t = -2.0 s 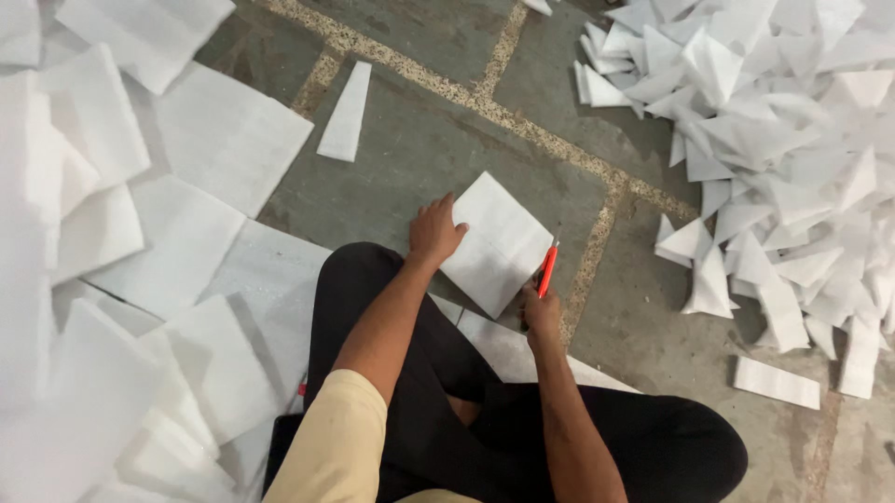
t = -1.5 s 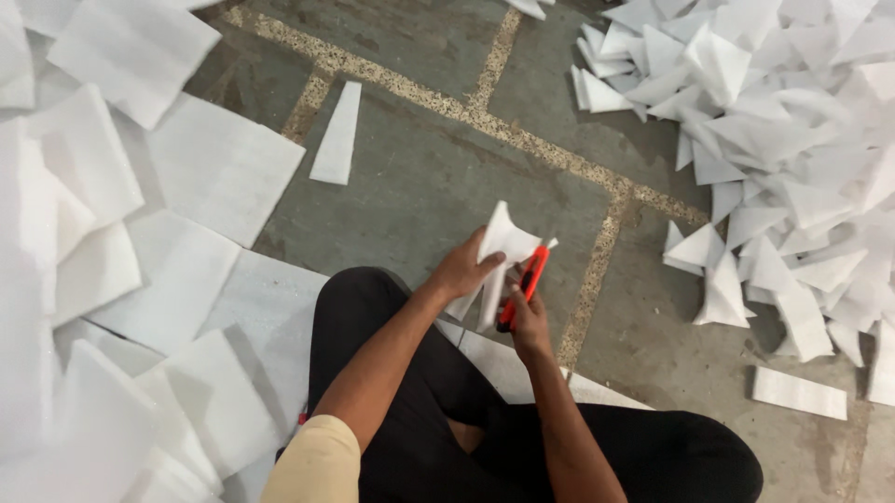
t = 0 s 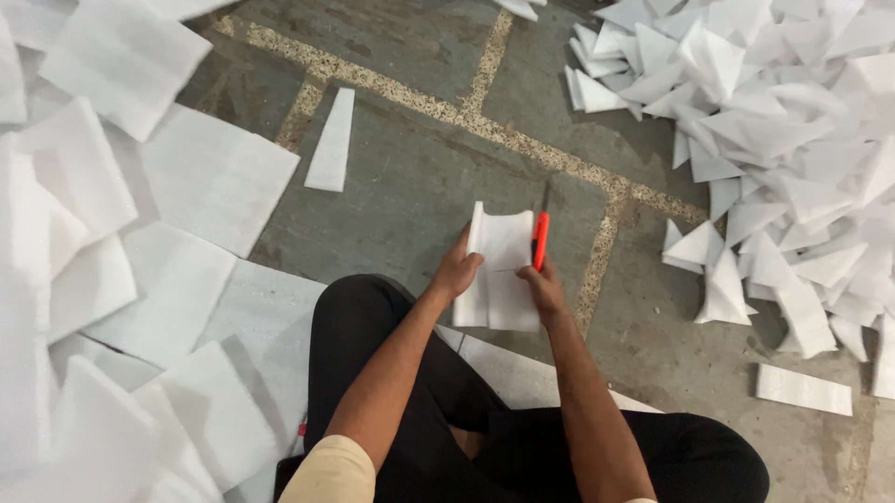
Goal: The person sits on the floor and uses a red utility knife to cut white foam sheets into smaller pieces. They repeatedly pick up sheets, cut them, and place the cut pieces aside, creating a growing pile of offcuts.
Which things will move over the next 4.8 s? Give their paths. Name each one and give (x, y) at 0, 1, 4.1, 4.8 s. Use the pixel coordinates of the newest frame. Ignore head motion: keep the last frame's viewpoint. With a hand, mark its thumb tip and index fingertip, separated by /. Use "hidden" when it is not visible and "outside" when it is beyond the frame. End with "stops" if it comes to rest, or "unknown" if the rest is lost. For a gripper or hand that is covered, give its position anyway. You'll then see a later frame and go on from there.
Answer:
red utility knife: (541, 238) (526, 294) (576, 271) (566, 301)
small white foam square: (501, 270) (485, 298) hidden hidden
large white foam sheet: (87, 442) (87, 442) outside (149, 327)
left hand: (478, 253)/(476, 213) (475, 272)/(470, 246) outside (65, 399)/outside
right hand: (519, 268)/(522, 243) (499, 315)/(500, 310) (540, 285)/(545, 287) (542, 310)/(538, 309)

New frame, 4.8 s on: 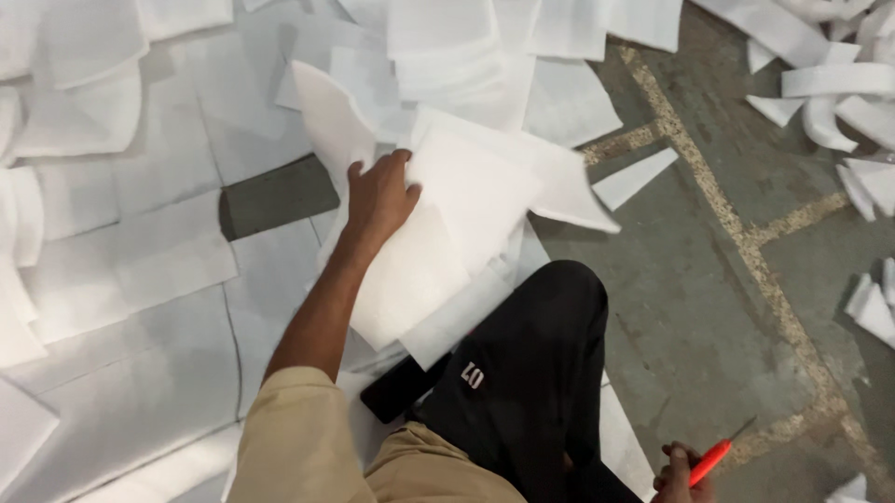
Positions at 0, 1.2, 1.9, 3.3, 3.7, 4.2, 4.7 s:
red utility knife: (710, 460) (696, 448) (697, 312) (697, 454) stops
small white foam square: hidden (664, 346) (664, 349) (687, 339) (669, 323) (668, 321) (678, 331)
small white foam square: (562, 184) (577, 202) stops
left hand: (416, 186)/(405, 154) (619, 348)/(661, 317) (640, 339)/(659, 319) (647, 349)/(651, 321) (638, 333)/(645, 304) (641, 324)/(644, 299) (639, 345)/(663, 319)
right hand: (679, 445)/(674, 443) (675, 462)/(706, 453) (679, 338)/(702, 314) (670, 482)/(698, 460) (679, 476)/(701, 456) stops

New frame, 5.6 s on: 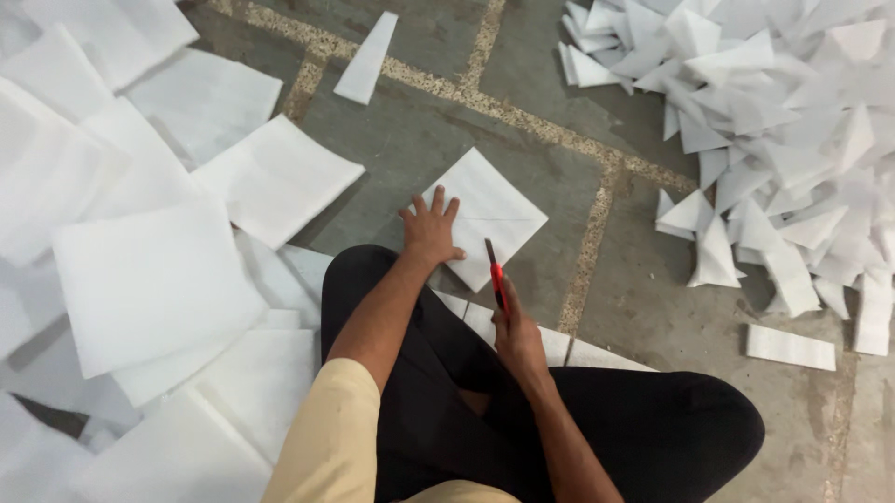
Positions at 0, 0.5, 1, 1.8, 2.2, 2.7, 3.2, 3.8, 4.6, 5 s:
red utility knife: (498, 278) (479, 180) (474, 190) (484, 228) (476, 188) (489, 321) (487, 243) (478, 187) (532, 278) (551, 245)
small white foam square: (477, 219) (480, 221) (478, 218) (479, 217) (479, 214) (478, 215) (478, 212) (479, 213) (492, 226) (494, 251)
left hand: (462, 259)/(453, 196) (463, 259)/(454, 199) (463, 258)/(452, 200) (463, 253)/(454, 201) (465, 247)/(453, 197) (463, 240)/(452, 208) (466, 252)/(462, 200) (467, 245)/(459, 195) (470, 258)/(469, 218) (468, 236)/(442, 212)
right hand: (498, 315)/(507, 275) (480, 210)/(483, 178) (478, 214)/(477, 187) (487, 258)/(491, 226) (478, 214)/(480, 185) (496, 351)/(495, 315) (488, 274)/(495, 241) (479, 212)/(482, 183) (531, 297)/(536, 287) (534, 261)/(533, 265)

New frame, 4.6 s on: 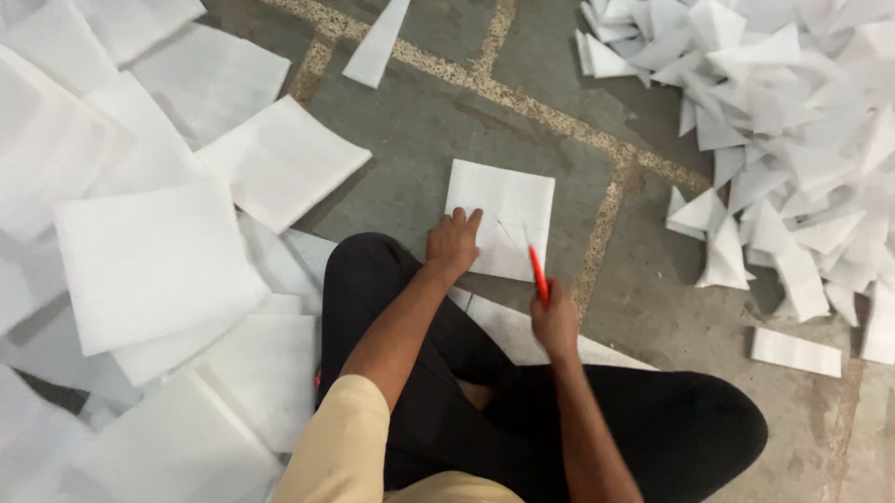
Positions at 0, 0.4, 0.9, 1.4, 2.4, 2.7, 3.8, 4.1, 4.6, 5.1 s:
red utility knife: (538, 274) (559, 241) (522, 256) (527, 249) (577, 262) (557, 289) (608, 259) (642, 263) (676, 294) (695, 292)
small white foam square: (499, 219) (500, 245) (504, 234) (487, 249) (503, 263) (524, 328) hidden hidden hidden hidden
small white foam square: (284, 162) (284, 162) (284, 162) (284, 162) (284, 162) (284, 162) (383, 141) (556, 280) (578, 282) (541, 243)
left hand: (476, 251)/(477, 210) (475, 229)/(449, 203) (511, 243)/(496, 208) (477, 224)/(478, 204) (469, 241)/(454, 221) (534, 316)/(531, 272) (352, 175)/(376, 162) (506, 271)/(509, 281) (529, 229)/(518, 224) (484, 213)/(488, 212)
right hand: (536, 293)/(542, 282) (541, 257)/(539, 260) (517, 254)/(510, 239) (496, 271)/(498, 265) (536, 270)/(553, 272) (553, 301)/(569, 281) (580, 271)/(584, 256) (616, 269)/(618, 264) (651, 292)/(640, 284) (661, 278)/(668, 275)

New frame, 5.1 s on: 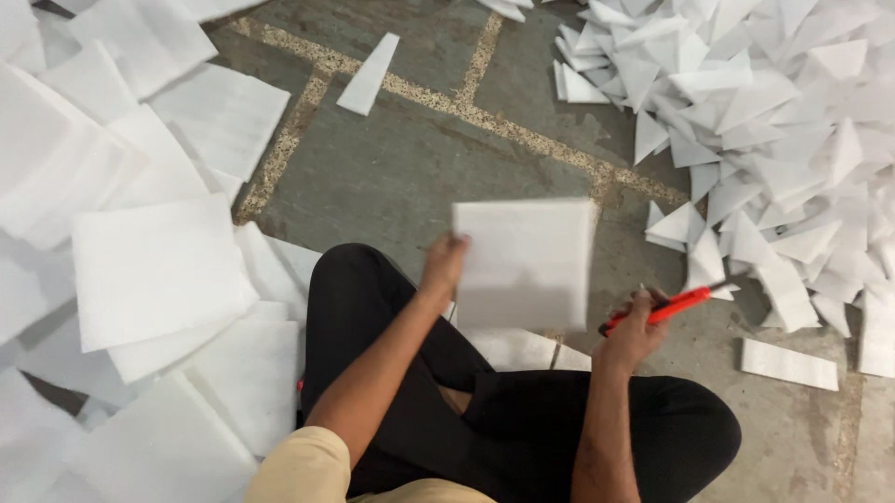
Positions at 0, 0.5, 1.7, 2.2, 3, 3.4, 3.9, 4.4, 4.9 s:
red utility knife: (674, 306) (531, 280) (471, 225) (491, 316) (465, 185) (476, 259) (483, 283) (473, 205) (487, 324)
small white foam square: (522, 264) (464, 227) (470, 225) (473, 229) (473, 232) (471, 232) (477, 227) stops
left hand: (468, 239)/(474, 239) (432, 244)/(448, 202) (451, 254)/(450, 208) (458, 259)/(454, 250) (453, 257)/(452, 214) (454, 260)/(451, 214) (465, 265)/(449, 225) (464, 265)/(453, 214) (464, 269)/(453, 225)
right hand: (640, 294)/(646, 290) (524, 304)/(538, 279) (476, 244)/(474, 218) (495, 346)/(498, 308) (468, 207)/(469, 180) (479, 278)/(478, 251) (485, 312)/(491, 280) (475, 231)/(478, 203) (493, 352)/(494, 320)

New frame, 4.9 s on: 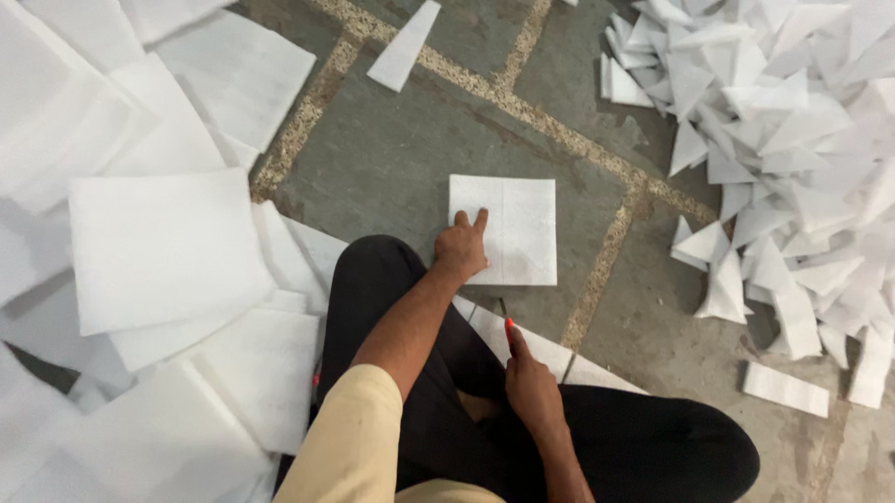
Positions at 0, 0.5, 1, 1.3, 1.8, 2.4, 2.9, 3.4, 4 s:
red utility knife: (509, 330) (508, 288) (507, 201) (508, 231) (543, 293) (565, 268) (549, 271) (522, 300) (526, 299)
small white foam square: (503, 229) (499, 228) (502, 227) (501, 226) (510, 238) (514, 263) (515, 259) (509, 262) (497, 320)
left hand: (484, 264)/(477, 216) (479, 256)/(484, 212) (479, 243)/(485, 211) (478, 246)/(485, 210) (478, 253)/(493, 224) (498, 247)/(482, 217) (508, 260)/(502, 227) (503, 254)/(504, 232) (489, 318)/(487, 281)
right hand: (513, 359)/(516, 325) (507, 318)/(517, 285) (505, 230)/(512, 200) (509, 256)/(512, 227) (537, 322)/(549, 303) (545, 283)/(543, 283) (529, 279)/(535, 268) (516, 319)/(527, 299) (516, 336)/(526, 303)

